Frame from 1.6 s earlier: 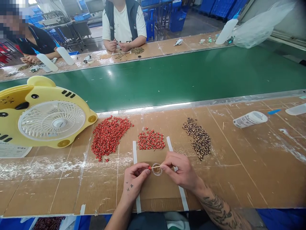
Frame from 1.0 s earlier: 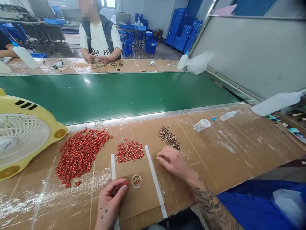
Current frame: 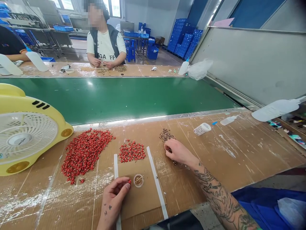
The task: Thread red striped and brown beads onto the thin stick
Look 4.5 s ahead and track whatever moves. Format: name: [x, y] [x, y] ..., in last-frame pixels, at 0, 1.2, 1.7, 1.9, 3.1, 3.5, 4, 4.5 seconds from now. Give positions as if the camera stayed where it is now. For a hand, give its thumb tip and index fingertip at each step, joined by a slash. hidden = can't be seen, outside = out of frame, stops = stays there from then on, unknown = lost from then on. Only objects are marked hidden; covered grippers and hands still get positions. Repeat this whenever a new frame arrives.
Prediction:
red striped bead: [130, 182] [140, 184] [140, 184] [140, 184] hidden hidden hidden hidden
left hand: [129, 183]/[129, 181] [139, 186]/[142, 184] [138, 186]/[142, 183] [138, 187]/[142, 185] [105, 168]/[109, 162] [81, 183]/[84, 180] [82, 187]/[87, 180] [123, 184]/[120, 182]
right hand: [169, 150]/[168, 152] [142, 188]/[145, 185] [141, 186]/[140, 185] [141, 184]/[140, 184] [146, 171]/[144, 172] [142, 179]/[143, 182] stops

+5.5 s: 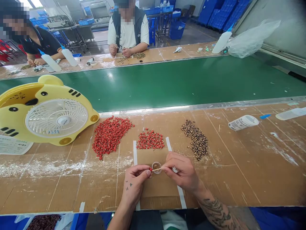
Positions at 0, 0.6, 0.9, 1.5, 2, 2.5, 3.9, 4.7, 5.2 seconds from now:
red striped bead: [151, 170] [152, 172] [151, 171] [149, 171] [150, 171] [151, 172] [152, 173] [153, 175] [153, 177]
brown bead: hidden hidden hidden hidden hidden hidden [168, 175] [160, 175] [154, 175]
left hand: [150, 171]/[149, 168] [152, 172]/[151, 170] [150, 171]/[149, 169] [148, 170]/[147, 169] [150, 171]/[149, 169] [150, 172]/[150, 170] [151, 174]/[153, 174] [151, 180]/[154, 178] [152, 177]/[154, 178]
right hand: [163, 167]/[164, 173] [162, 164]/[166, 172] [163, 162]/[166, 168] [159, 165]/[162, 171] [163, 166]/[166, 171] [162, 165]/[166, 171] [170, 174]/[170, 177] [155, 176]/[153, 178] [155, 176]/[153, 177]

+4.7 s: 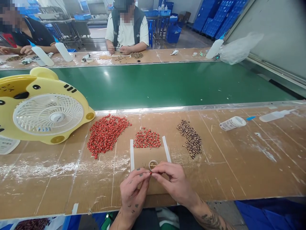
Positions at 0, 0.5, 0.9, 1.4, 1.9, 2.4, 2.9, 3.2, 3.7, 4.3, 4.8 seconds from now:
left hand: [148, 178]/[151, 175] [149, 175]/[152, 175] [151, 178]/[154, 179] [128, 146]/[132, 145] [105, 148]/[108, 146] [98, 160]/[100, 157] [104, 159]/[105, 160] [130, 171]/[133, 169] [144, 172]/[142, 169] [147, 170]/[146, 168] [148, 172]/[147, 169]
right hand: [153, 174]/[151, 176] [153, 174]/[151, 175] [153, 176]/[153, 179] [164, 161]/[161, 159] [164, 164]/[161, 164] [158, 165]/[158, 169] [159, 165]/[158, 168] [156, 165]/[156, 170] [157, 164]/[158, 169] [162, 164]/[163, 169] [159, 165]/[161, 171]

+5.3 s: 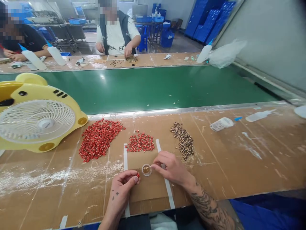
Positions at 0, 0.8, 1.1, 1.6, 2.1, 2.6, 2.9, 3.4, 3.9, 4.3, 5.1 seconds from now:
red striped bead: [138, 175] [143, 174] [147, 174] [148, 176] [146, 175] [147, 178] hidden hidden hidden hidden hidden
brown bead: hidden [166, 158] [148, 172] hidden hidden hidden hidden hidden hidden hidden hidden
left hand: [138, 177]/[137, 173] [143, 176]/[142, 173] [146, 175]/[148, 175] [146, 176]/[150, 176] [145, 175]/[149, 175] [145, 179]/[149, 181] [140, 168]/[145, 169] [121, 144]/[127, 142] [105, 153]/[109, 152] [108, 161]/[113, 160] [130, 173]/[130, 170]
right hand: [156, 161]/[159, 164] [168, 157]/[168, 160] [149, 176]/[150, 179] [149, 175]/[150, 179] [147, 175]/[146, 178] [147, 178]/[147, 181] [149, 168]/[146, 168] [161, 164]/[160, 163] [151, 167]/[152, 170] stops

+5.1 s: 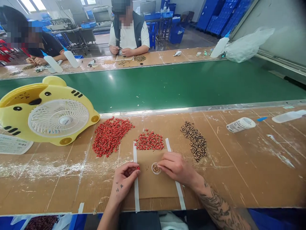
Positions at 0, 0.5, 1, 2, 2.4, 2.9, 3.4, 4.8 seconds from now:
red striped bead: [138, 169] [147, 170] [149, 171] [149, 172] [150, 171] [149, 171] [149, 172] [153, 173]
left hand: [139, 170]/[139, 167] [147, 172]/[149, 169] [150, 173]/[151, 171] [150, 174]/[150, 172] [151, 173]/[150, 171] [150, 173]/[149, 170] [152, 173]/[151, 171] [153, 175]/[155, 173]
right hand: [159, 166]/[161, 169] [160, 166]/[161, 171] [162, 167]/[162, 171] [161, 162]/[167, 168] [189, 139]/[185, 140] [185, 138]/[185, 140] [186, 140]/[184, 143] [157, 173]/[155, 174]

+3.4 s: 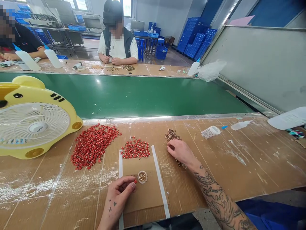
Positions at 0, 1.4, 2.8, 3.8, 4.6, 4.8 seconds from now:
left hand: [138, 183]/[136, 180] [139, 185]/[141, 183] [138, 185]/[142, 186] [129, 170]/[132, 169] [105, 162]/[108, 162] [105, 166]/[108, 164]
right hand: [170, 147]/[168, 149] [143, 182]/[141, 183] [141, 184]/[140, 186] [151, 174]/[148, 170] [147, 173]/[146, 175] [146, 173]/[146, 178]

